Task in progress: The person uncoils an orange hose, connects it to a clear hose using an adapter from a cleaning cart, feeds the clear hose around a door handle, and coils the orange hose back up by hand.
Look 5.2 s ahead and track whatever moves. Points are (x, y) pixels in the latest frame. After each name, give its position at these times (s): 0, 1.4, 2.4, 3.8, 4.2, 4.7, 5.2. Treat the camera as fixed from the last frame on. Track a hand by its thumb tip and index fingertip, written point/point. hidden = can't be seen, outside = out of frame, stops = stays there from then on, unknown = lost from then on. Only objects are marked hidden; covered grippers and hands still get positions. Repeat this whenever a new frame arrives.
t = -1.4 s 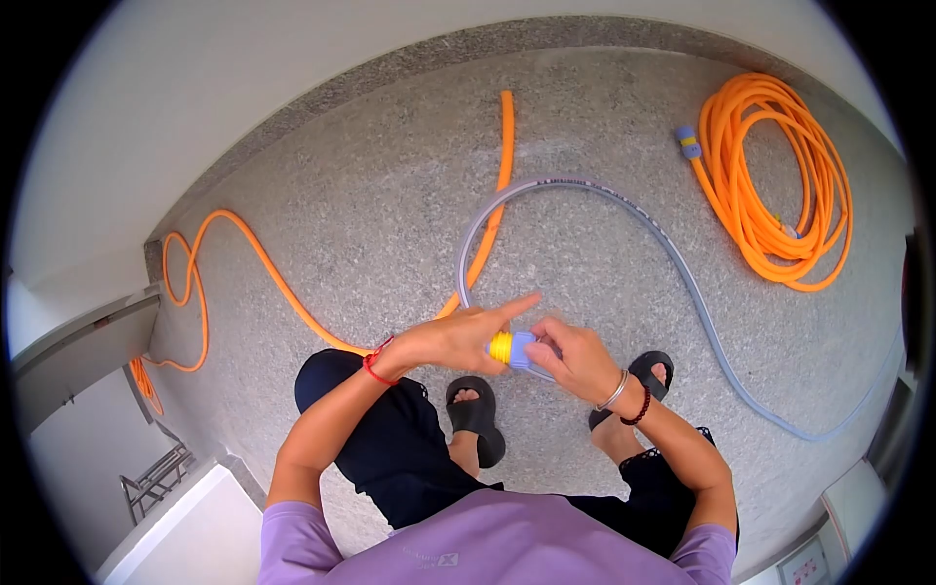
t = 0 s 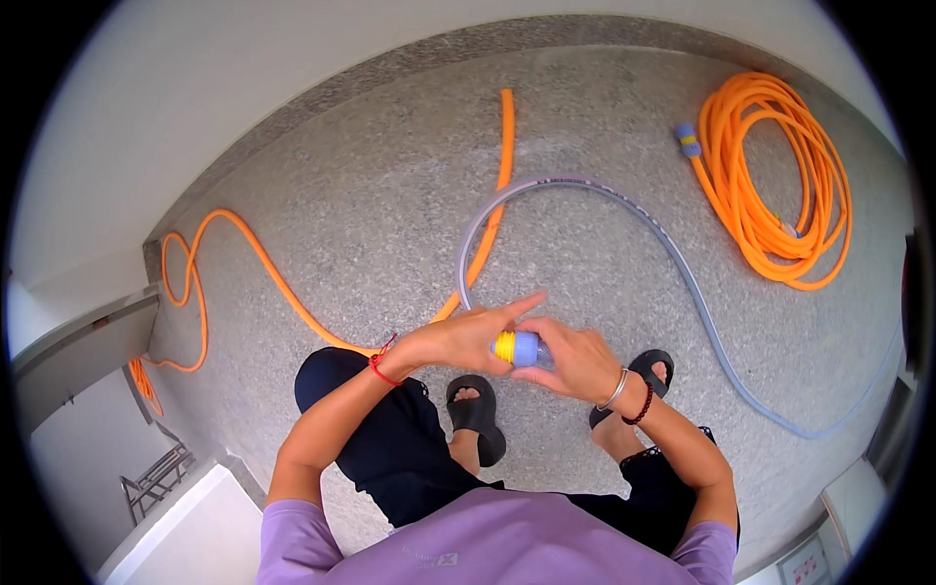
clear braided hose: (614, 195) (628, 207) (633, 221) (620, 213) (619, 213) (619, 196) (689, 212)
long orange hose: (285, 290) (285, 290) (285, 290) (285, 290) (285, 290) (285, 290) (363, 288)
blue and yellow hose connector: (510, 348) (524, 356) (522, 370) (520, 341) (522, 344) (730, 291) (736, 286)
left hand: (504, 368)/(542, 294) (511, 362)/(509, 341) (521, 387)/(508, 375) (518, 352)/(503, 339) (518, 350)/(513, 332) (506, 170)/(489, 159) (567, 286)/(571, 258)
right hand: (519, 373)/(530, 329) (530, 390)/(531, 362) (535, 368)/(538, 361) (532, 345)/(533, 332) (536, 351)/(540, 338) (744, 303)/(744, 282) (743, 295)/(745, 274)

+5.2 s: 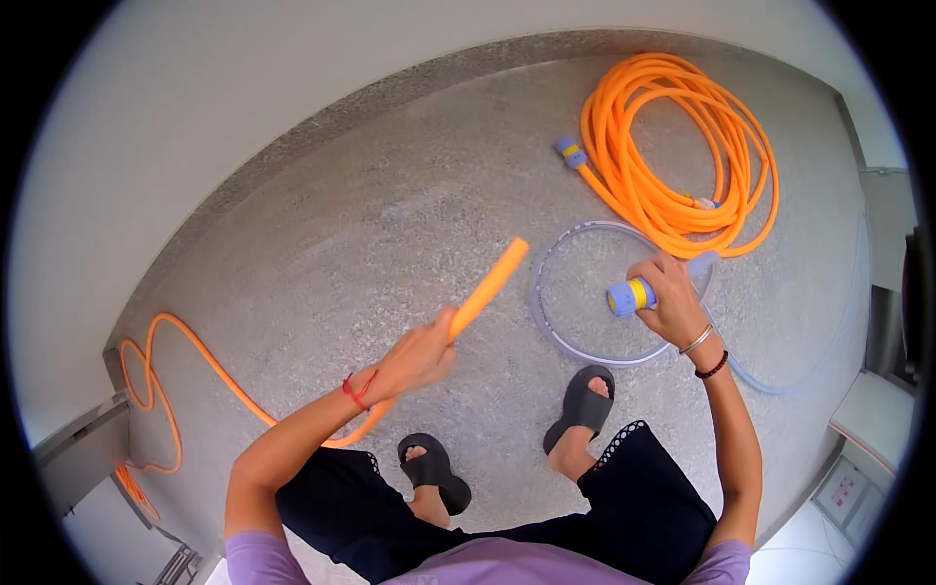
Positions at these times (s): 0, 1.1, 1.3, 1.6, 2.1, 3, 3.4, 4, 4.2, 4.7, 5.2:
clear braided hose: (563, 237) (583, 238) (595, 235) (593, 232) (536, 248) (494, 263) (498, 260) (528, 258) (535, 257) (540, 252) (546, 250)
long orange hose: (249, 402) (252, 413) (251, 410) (254, 409) (264, 424) (260, 428) (260, 428) (252, 424) (243, 416) stops
blue and yellow hose connector: (633, 295) (579, 348) (580, 350) (580, 345) (552, 374) (525, 404) (526, 409) (502, 389) (488, 406) (484, 399) (477, 391)
left hand: (453, 345)/(453, 317) (453, 424)/(469, 389) (456, 421)/(472, 386) (457, 418)/(471, 383) (472, 432)/(488, 389) (460, 442)/(469, 409) (464, 444)/(474, 412) (471, 410)/(474, 395) (481, 421)/(479, 421) (480, 418)/(475, 399) (467, 398)/(471, 386)
right hand: (646, 302)/(640, 281) (582, 360)/(569, 333) (584, 362)/(574, 335) (590, 356)/(579, 333) (553, 383)/(543, 360) (516, 414)/(515, 392) (515, 420)/(517, 399) (513, 387)/(507, 371) (506, 393)/(492, 381) (500, 394)/(485, 374) (496, 391)/(481, 368)

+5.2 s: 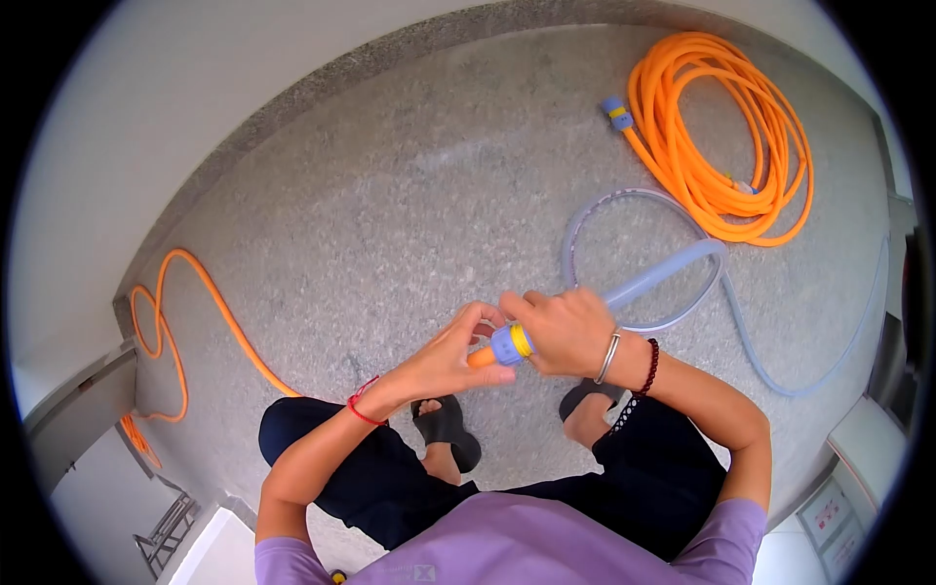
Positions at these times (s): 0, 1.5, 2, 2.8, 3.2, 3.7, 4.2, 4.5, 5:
clear braided hose: (600, 200) (594, 206) (585, 215) (581, 206) (573, 214) stops
blue and yellow hose connector: (515, 342) (508, 375) (505, 426) (487, 370) (507, 398) (478, 347) (461, 331) (457, 323) (492, 373)
left hand: (507, 348)/(508, 336) (509, 403)/(502, 373) (486, 431)/(509, 444) (492, 401)/(486, 388) (510, 439)/(508, 433) (485, 371)/(473, 355) (458, 347)/(448, 332) (456, 337)/(442, 324) (498, 410)/(498, 404)
right hand: (533, 344)/(522, 317) (528, 376)/(507, 348) (517, 411)/(495, 403) (514, 366)/(505, 351) (517, 376)/(523, 368) (500, 345)/(497, 331) (481, 336)/(484, 322) (476, 331)/(482, 318) (498, 361)/(498, 355)

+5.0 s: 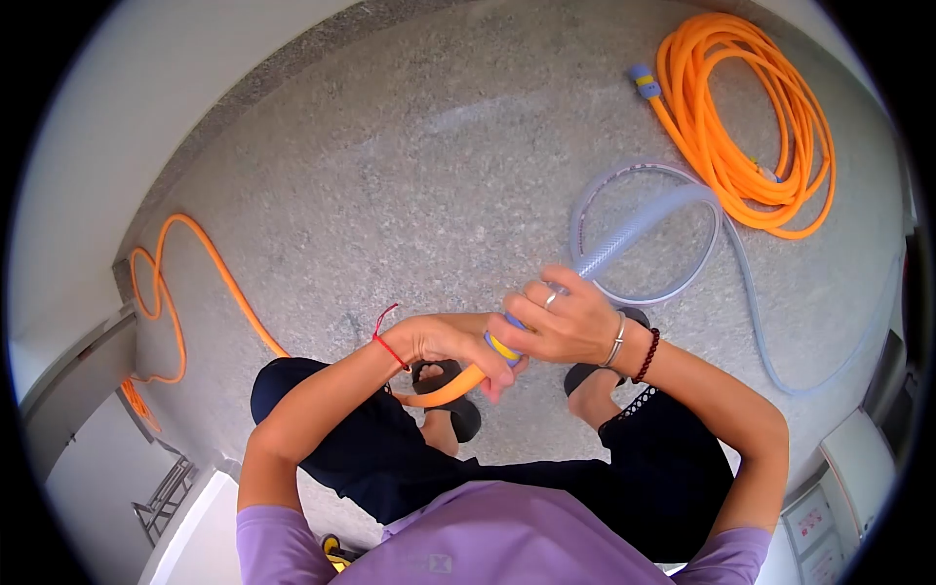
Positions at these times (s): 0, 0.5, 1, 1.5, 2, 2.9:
clear braided hose: (604, 174) (600, 177) (595, 178) (595, 179) (647, 171) (595, 87)
long orange hose: (249, 313) (242, 312) (234, 319) (233, 320) (232, 312) (150, 223)
blue and yellow hose connector: (503, 341) (499, 318) (478, 298) (476, 292) (457, 244) hidden
left hand: (507, 382)/(507, 376) (505, 342)/(500, 337) (482, 315)/(467, 304) (480, 310)/(461, 296) (447, 262)/(440, 231) unknown
right hand: (510, 327)/(512, 321) (514, 305)/(516, 299) (498, 301)/(500, 288) (493, 299)/(497, 285) (499, 258)/(484, 230) (676, 203)/(676, 194)

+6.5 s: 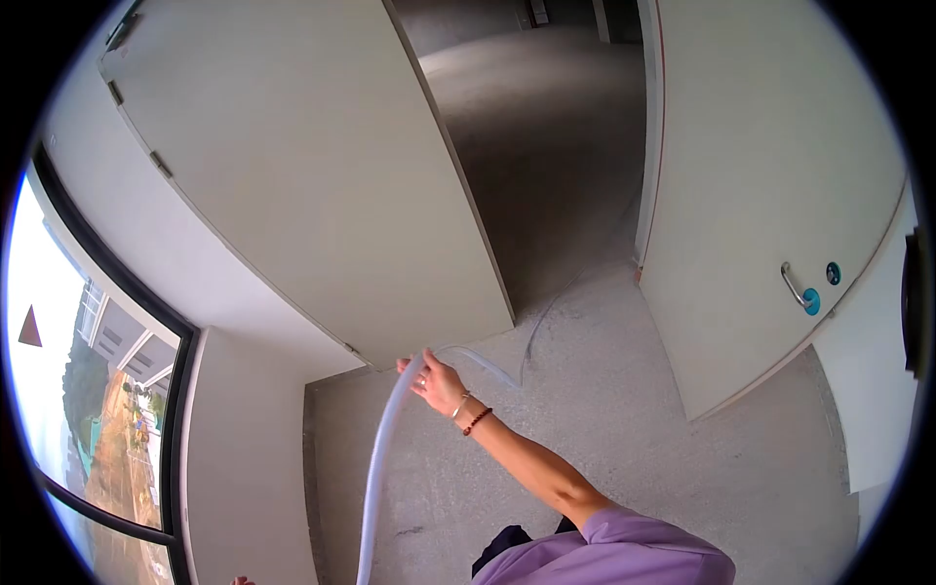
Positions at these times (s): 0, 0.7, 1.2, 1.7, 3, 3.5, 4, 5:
clear braided hose: (392, 409) (483, 280) (504, 201) (524, 162) hidden (576, 192) (564, 185) (536, 171)
left hand: (239, 542)/(255, 544) (370, 355)/(363, 359) (483, 215)/(474, 221) (520, 162)/(517, 170) unknown
right hand: (393, 334)/(376, 348) (546, 229)/(539, 232) (517, 186)/(513, 189) (541, 166)/(530, 169) unknown

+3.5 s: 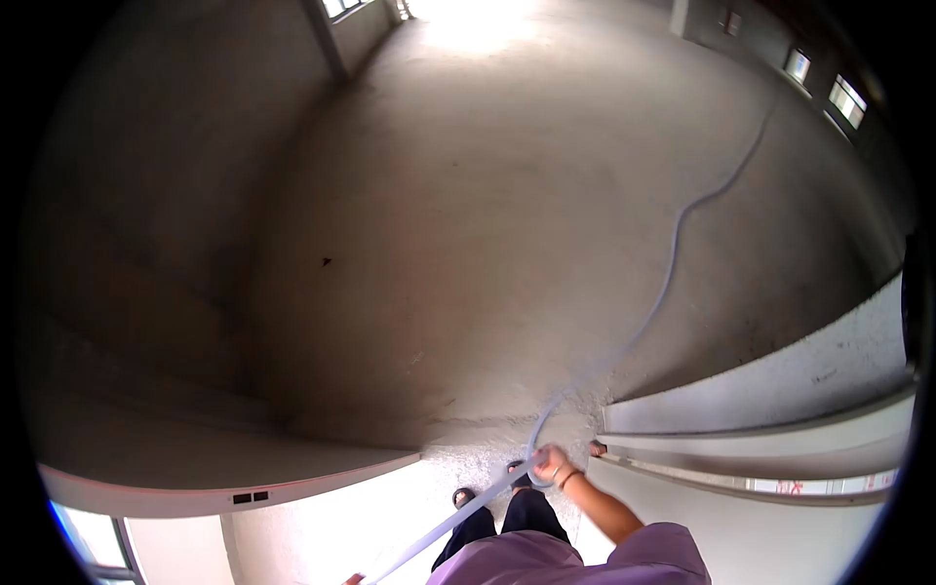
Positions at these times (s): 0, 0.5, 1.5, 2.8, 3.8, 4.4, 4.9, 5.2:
clear braided hose: (524, 465) (502, 467) (448, 468) (387, 555) outside hidden hidden hidden

